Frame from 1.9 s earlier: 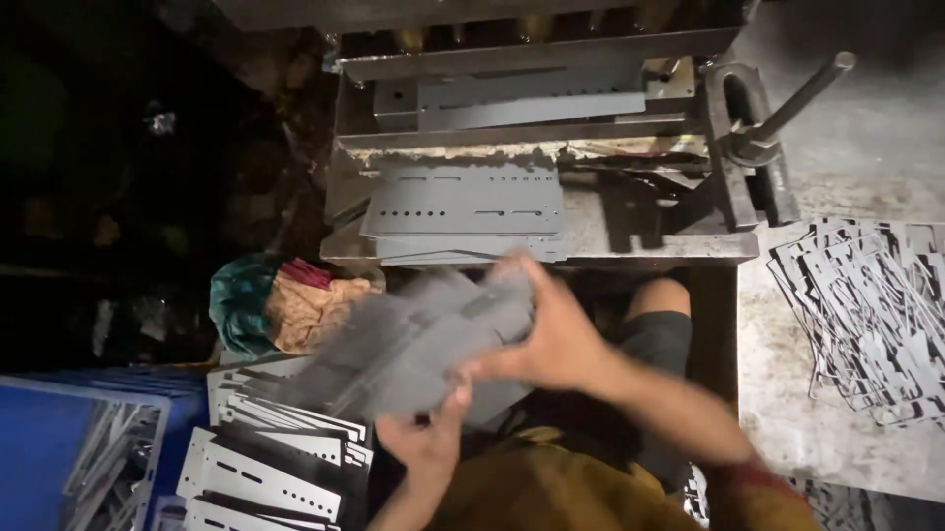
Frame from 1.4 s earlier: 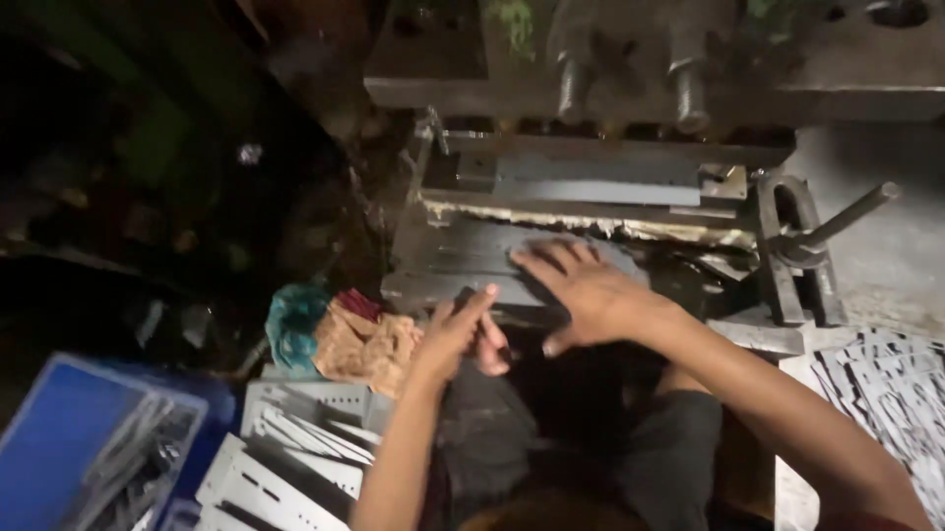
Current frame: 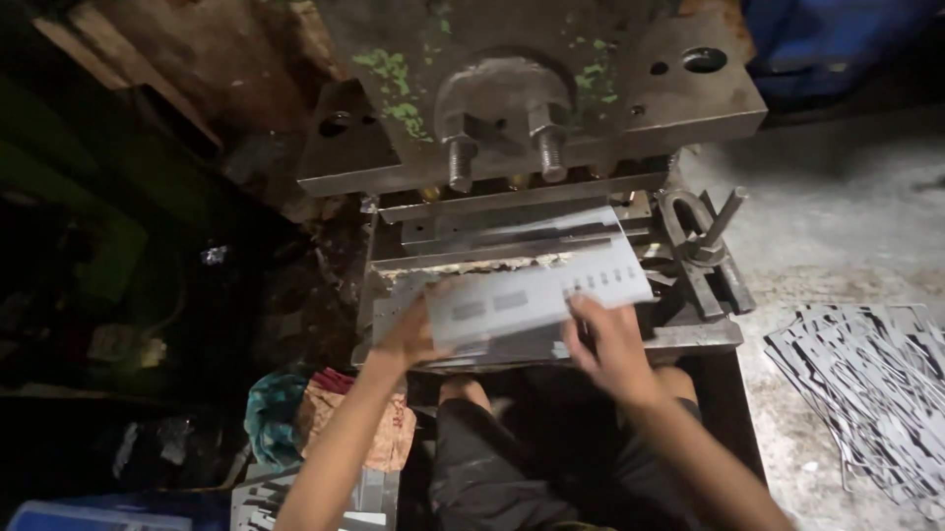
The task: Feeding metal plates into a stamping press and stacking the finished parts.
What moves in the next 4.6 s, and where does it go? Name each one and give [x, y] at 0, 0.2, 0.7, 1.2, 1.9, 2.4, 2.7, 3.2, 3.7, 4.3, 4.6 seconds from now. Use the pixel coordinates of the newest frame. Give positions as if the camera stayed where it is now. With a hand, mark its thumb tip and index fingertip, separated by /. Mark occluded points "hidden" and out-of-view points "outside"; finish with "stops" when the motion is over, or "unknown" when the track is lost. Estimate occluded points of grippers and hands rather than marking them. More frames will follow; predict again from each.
grey perforated metal plate: [534, 288] [577, 386] [676, 407] [617, 437] [508, 364] [457, 300] [521, 219] [521, 219] [521, 219] [610, 370] [783, 422]
grey perforated metal plate: hidden [483, 301] [475, 299] [517, 221] [517, 221] [556, 264] [592, 396] [618, 441] [477, 338] [519, 223] [519, 223]
left hand: [492, 337]/[490, 295] [459, 307]/[472, 271] [438, 327]/[443, 318] [544, 266]/[563, 291] [460, 385]/[471, 342] [440, 342]/[431, 304] [494, 230]/[511, 236] [570, 392]/[611, 379] [431, 368]/[444, 334] [486, 231]/[499, 226] [509, 247]/[522, 255]
right hand: [585, 284]/[577, 303] [625, 406]/[609, 430] [731, 453]/[719, 442] [671, 462]/[660, 453] [668, 358]/[650, 350] [607, 258]/[595, 281] [677, 410]/[659, 430] [659, 360]/[644, 371] [577, 270]/[565, 252] [706, 403]/[687, 416] outside/[931, 510]

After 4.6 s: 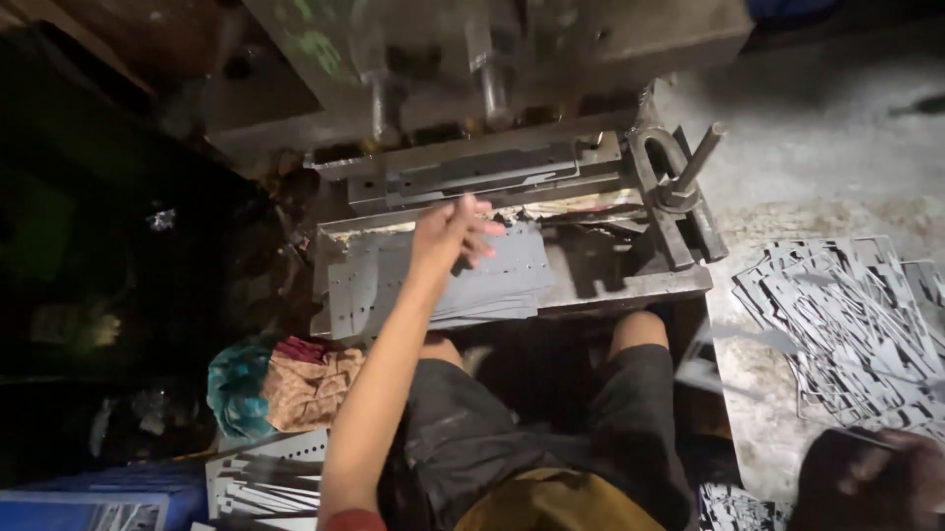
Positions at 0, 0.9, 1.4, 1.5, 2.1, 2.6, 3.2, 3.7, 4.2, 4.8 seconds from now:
grey perforated metal plate: [481, 177] [510, 251] hidden hidden hidden hidden hidden hidden hidden hidden
grey perforated metal plate: hidden hidden [455, 266] [453, 267] [511, 350] [717, 357] [621, 379] [493, 333] [406, 271] [485, 178]
grey perforated metal plate: hidden hidden hidden hidden [455, 264] [439, 226] [484, 174] [484, 174] [505, 218] [571, 382]
left hand: [470, 202]/[486, 209] [456, 296]/[456, 249] [469, 314]/[470, 250] [465, 313]/[469, 261] [476, 351]/[454, 330] [407, 283]/[392, 261] [558, 326]/[579, 324] [447, 350]/[452, 332] [390, 309]/[389, 311] [549, 317]/[577, 322]
right hand: [897, 444]/[876, 431] [602, 257]/[583, 265] [768, 401]/[743, 382] [679, 375]/[665, 363] [542, 399]/[550, 347] [741, 357]/[736, 336] [648, 365]/[637, 350] [614, 290]/[600, 267] [561, 208]/[556, 235] [639, 344]/[627, 330]

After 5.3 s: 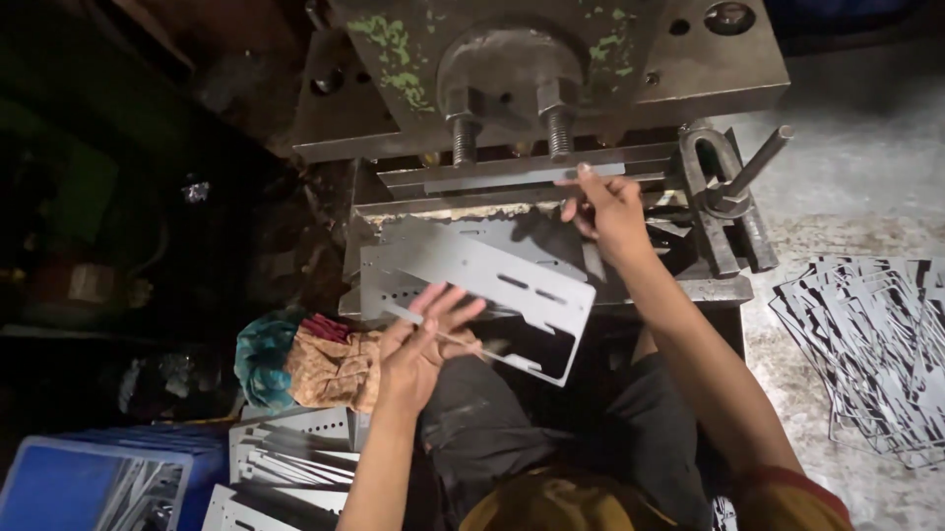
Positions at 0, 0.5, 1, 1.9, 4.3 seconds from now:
grey perforated metal plate: [520, 177] [592, 359] [588, 404] [520, 168] hidden
grey perforated metal plate: [487, 299] [526, 172] [526, 172] hidden hidden
left hand: [431, 320]/[443, 284] [500, 179]/[519, 192] [534, 363]/[572, 337] [503, 220]/[510, 215] [520, 211]/[519, 208]
right hand: [583, 167]/[559, 186] [686, 367]/[676, 403] [609, 315]/[608, 330] outside outside

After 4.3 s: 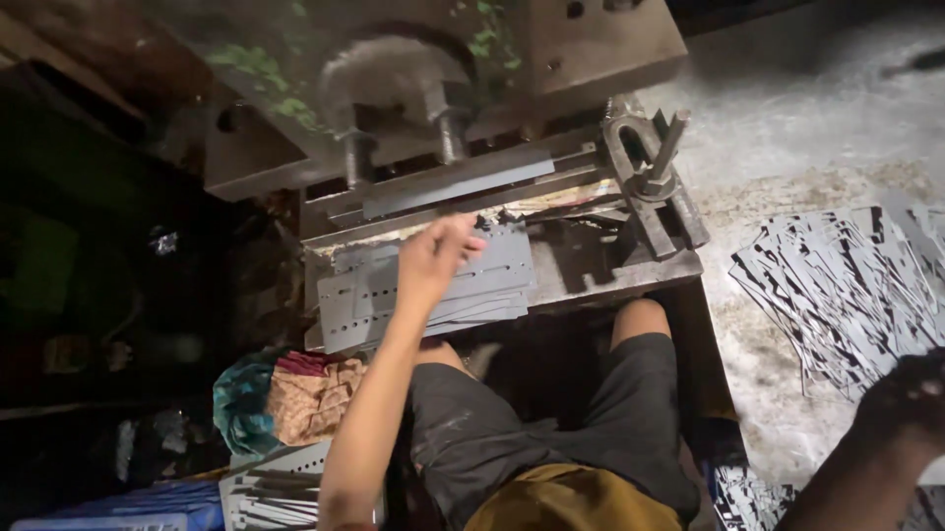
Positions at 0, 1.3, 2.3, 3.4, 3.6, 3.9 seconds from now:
grey perforated metal plate: [459, 189] [459, 189] [601, 336] [589, 357] [591, 375] [483, 325]
grey perforated metal plate: hidden hidden [441, 253] [455, 166] stops
left hand: [462, 222]/[464, 217] [413, 277]/[416, 256] [466, 263]/[462, 223] [560, 299]/[591, 297] [542, 333]/[586, 303] [447, 342]/[462, 302]
right hand: outside/[936, 371] [503, 165]/[489, 183] [689, 363]/[676, 397] [681, 343]/[661, 356] [657, 297]/[641, 314] [608, 258]/[601, 280]

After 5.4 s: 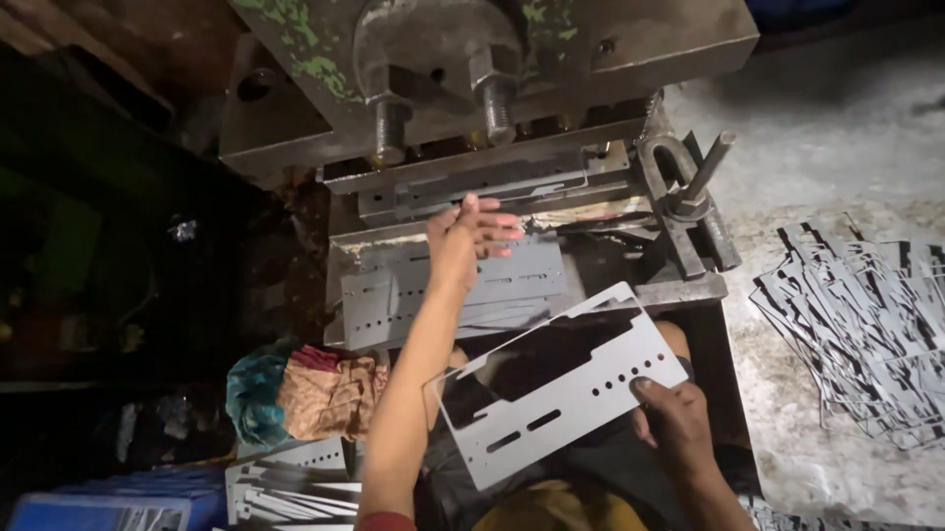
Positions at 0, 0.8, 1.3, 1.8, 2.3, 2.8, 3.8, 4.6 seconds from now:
grey perforated metal plate: [493, 192] [493, 192] [576, 318] hidden hidden hidden hidden hidden
grey perforated metal plate: [561, 388] [528, 345] [483, 186] [483, 186] [495, 195] hidden hidden hidden
grey perforated metal plate: hidden hidden hidden [483, 315] [414, 291] [473, 187] [473, 187] [576, 403]
grey perforated metal plate: hidden hidden hidden hidden hidden hidden [381, 269] [491, 186]
left hand: [471, 197]/[497, 207] [481, 363]/[504, 325] [450, 193]/[465, 187] [490, 332]/[502, 301] [403, 325]/[407, 316] [453, 198]/[479, 217] [391, 325]/[385, 314] [526, 257]/[542, 272]
right hand: [646, 383]/[637, 410] [618, 289]/[605, 288] [687, 322]/[685, 363] [771, 389]/[754, 376] [560, 189]/[538, 204] outside/[938, 505] [623, 335]/[609, 324] [672, 392]/[647, 409]

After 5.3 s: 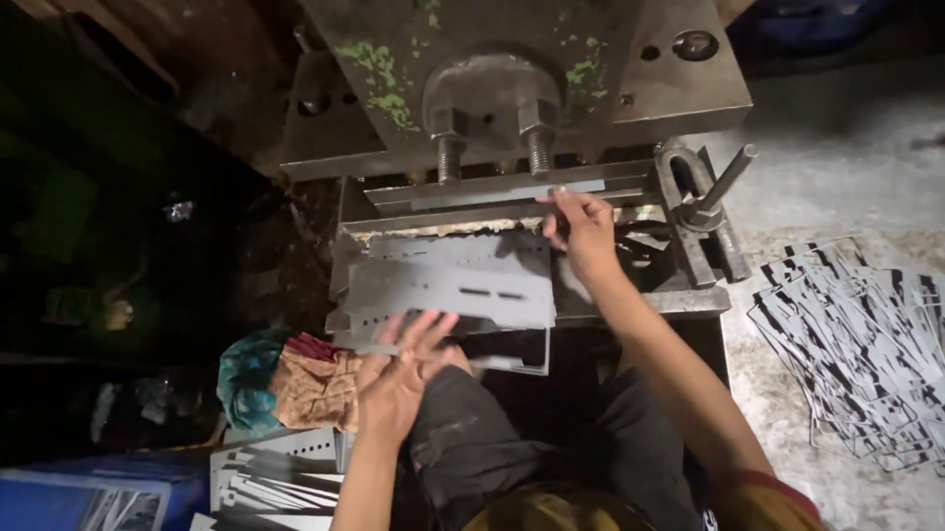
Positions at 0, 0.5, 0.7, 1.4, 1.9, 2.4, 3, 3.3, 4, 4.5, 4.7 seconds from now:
grey perforated metal plate: [450, 313] [514, 199] [525, 193] [509, 188] [509, 188] [509, 188] [777, 412] hidden hidden hidden hidden
grey perforated metal plate: [505, 195] [600, 379] [601, 367] [583, 388] [614, 391] [471, 338] [518, 190] [518, 190] [566, 298] hidden hidden
grey perforated metal plate: hidden hidden hidden hidden hidden hidden hidden [461, 295] [453, 232] [509, 189] [509, 189]
grey perforated metal plate: hidden hidden hidden hidden hidden hidden hidden hidden hidden [450, 297] [467, 318]
left hand: [411, 354]/[411, 314] [477, 224]/[496, 217] [470, 206]/[491, 199] [469, 195]/[489, 200] [585, 329]/[615, 338] [431, 357]/[436, 317] [486, 218]/[504, 230] [487, 356]/[486, 287] [434, 269]/[446, 274] [509, 299]/[491, 251] [461, 346]/[486, 306]
right hand: [561, 197]/[539, 202] [684, 390]/[670, 409] [680, 396]/[660, 413] [668, 410]/[653, 428] [691, 374]/[666, 368] [594, 258]/[583, 251] [929, 472]/[899, 499] [854, 455]/[838, 443] [659, 296]/[631, 303] [926, 431]/[907, 416] [761, 389]/[751, 378]

